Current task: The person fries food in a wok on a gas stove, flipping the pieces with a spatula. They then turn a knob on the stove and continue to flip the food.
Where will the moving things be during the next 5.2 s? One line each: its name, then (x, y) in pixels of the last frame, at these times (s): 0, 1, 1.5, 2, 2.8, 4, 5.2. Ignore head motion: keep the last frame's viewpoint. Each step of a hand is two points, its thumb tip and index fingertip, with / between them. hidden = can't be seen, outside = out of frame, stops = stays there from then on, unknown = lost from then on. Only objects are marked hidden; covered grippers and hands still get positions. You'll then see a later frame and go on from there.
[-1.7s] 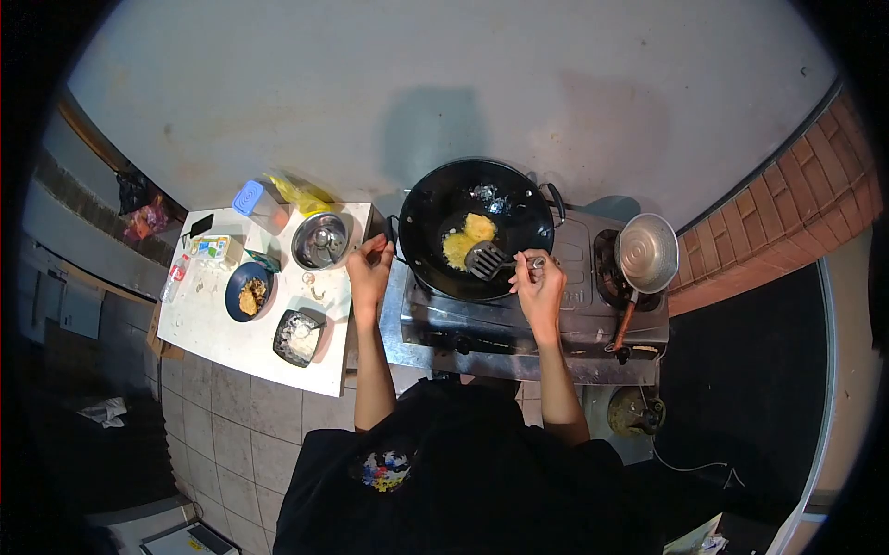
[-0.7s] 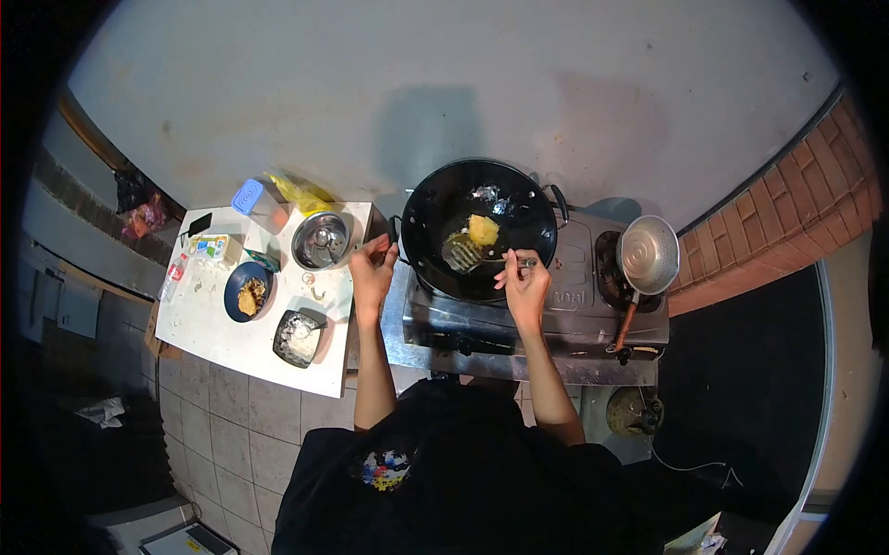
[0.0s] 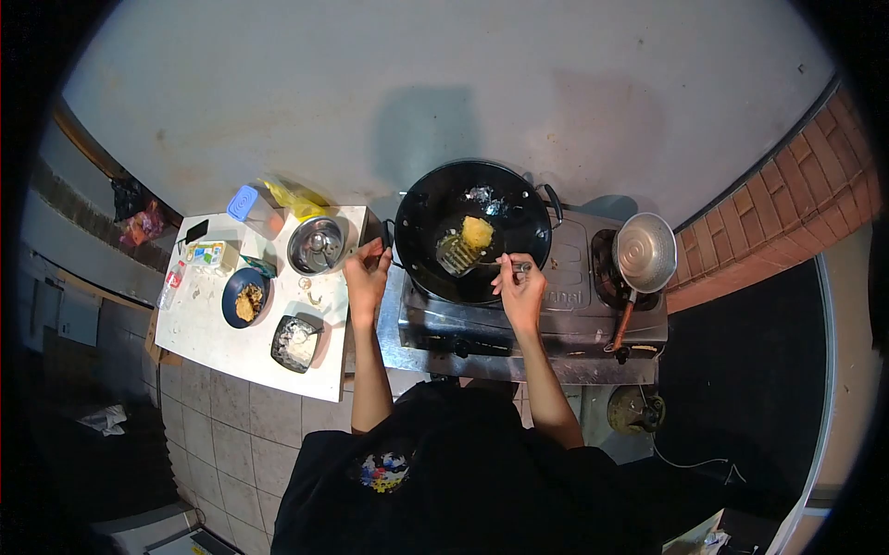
black slotted spatula: (476, 259) (508, 258) (501, 262) (489, 260) (487, 255) (478, 265) (478, 253)
larger pale yellow fritter: (451, 251) (451, 251) (451, 251) (448, 243) (451, 240) (444, 253) (437, 238)
right hand: (503, 258)/(502, 261) (519, 233)/(531, 245) (519, 225)/(528, 238) (523, 240)/(520, 249) (514, 246)/(510, 250) (493, 254)/(493, 259) (518, 249)/(510, 250)

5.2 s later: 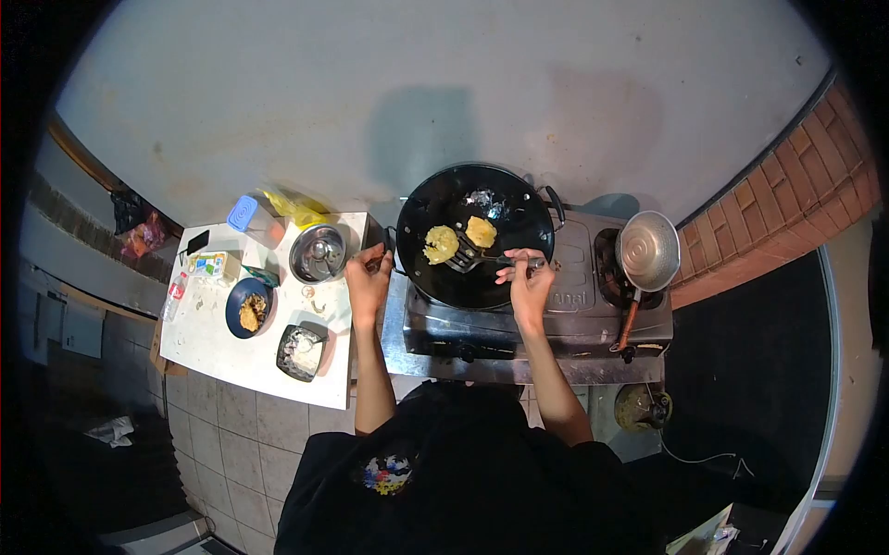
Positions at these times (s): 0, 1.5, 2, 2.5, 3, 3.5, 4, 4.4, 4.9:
black slotted spatula: (482, 258) (459, 221) (488, 248) (480, 254) (495, 246) (512, 243) (501, 239) (498, 229) (472, 217)
larger pale yellow fritter: (440, 244) (465, 260) stops
smaller golden fritter: (481, 232) (481, 232) (481, 232) (481, 232) (481, 232) (481, 232) (470, 232) (469, 230) (444, 236)
right hand: (521, 252)/(514, 253) (462, 224)/(468, 217) (528, 234)/(522, 243) (515, 250)/(510, 254) (527, 246)/(524, 247) (517, 232)/(524, 234) (519, 218)/(522, 226) (507, 208)/(518, 217) (482, 195)/(493, 202)

